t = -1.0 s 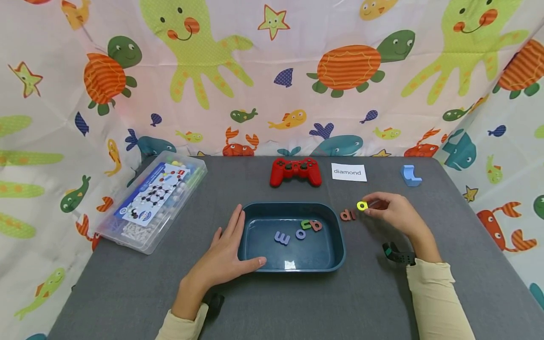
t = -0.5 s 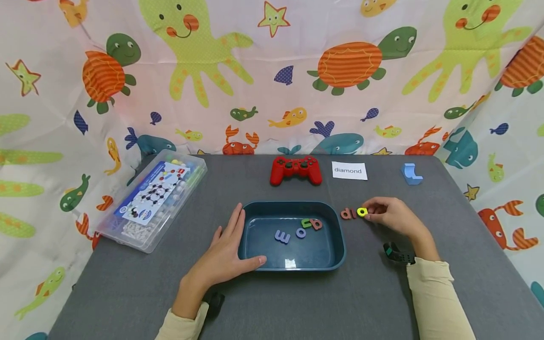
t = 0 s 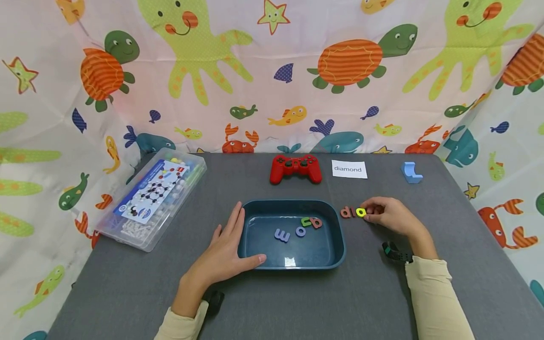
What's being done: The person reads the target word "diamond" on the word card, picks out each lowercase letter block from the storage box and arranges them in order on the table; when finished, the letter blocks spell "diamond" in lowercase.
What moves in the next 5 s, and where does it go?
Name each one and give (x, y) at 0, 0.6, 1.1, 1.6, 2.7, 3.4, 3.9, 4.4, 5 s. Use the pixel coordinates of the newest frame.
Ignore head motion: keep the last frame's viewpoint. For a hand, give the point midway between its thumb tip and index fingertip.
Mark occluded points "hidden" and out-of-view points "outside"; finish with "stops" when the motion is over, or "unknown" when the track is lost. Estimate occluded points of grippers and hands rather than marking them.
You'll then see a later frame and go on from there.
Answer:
right hand: (363, 213) (362, 213) (362, 213) (360, 212) (359, 211) (362, 212) (362, 211) (379, 185) (390, 161)

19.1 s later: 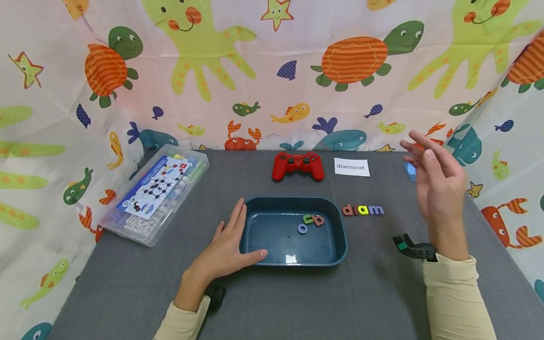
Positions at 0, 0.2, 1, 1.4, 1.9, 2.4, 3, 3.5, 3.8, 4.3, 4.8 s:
right hand: (420, 145) (408, 139) (308, 159) (291, 182) (289, 196) (293, 208) (297, 224) (297, 227) (297, 229) (294, 232) (295, 233)

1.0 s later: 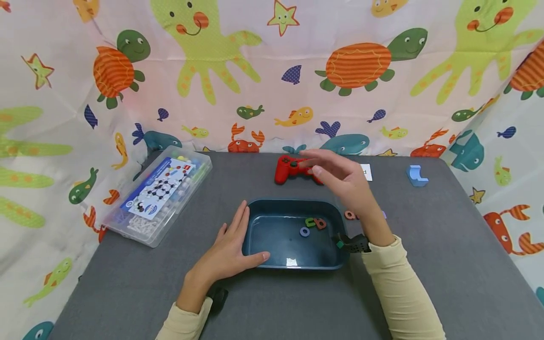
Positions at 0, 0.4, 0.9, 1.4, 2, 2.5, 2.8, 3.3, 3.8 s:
right hand: (312, 162) (295, 184) (292, 198) (296, 211) (299, 227) (299, 229) (300, 232) (297, 235) (297, 235)

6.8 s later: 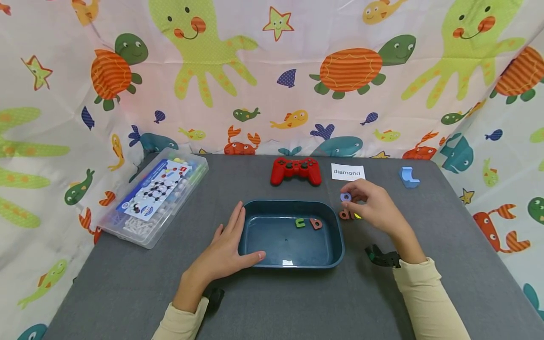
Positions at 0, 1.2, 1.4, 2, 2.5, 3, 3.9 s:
lavender letter o block: (345, 197) (373, 201) (377, 203) (386, 210) stops
right hand: (343, 197) (371, 203) (375, 204) (382, 211) (383, 214) (381, 214) (383, 208)

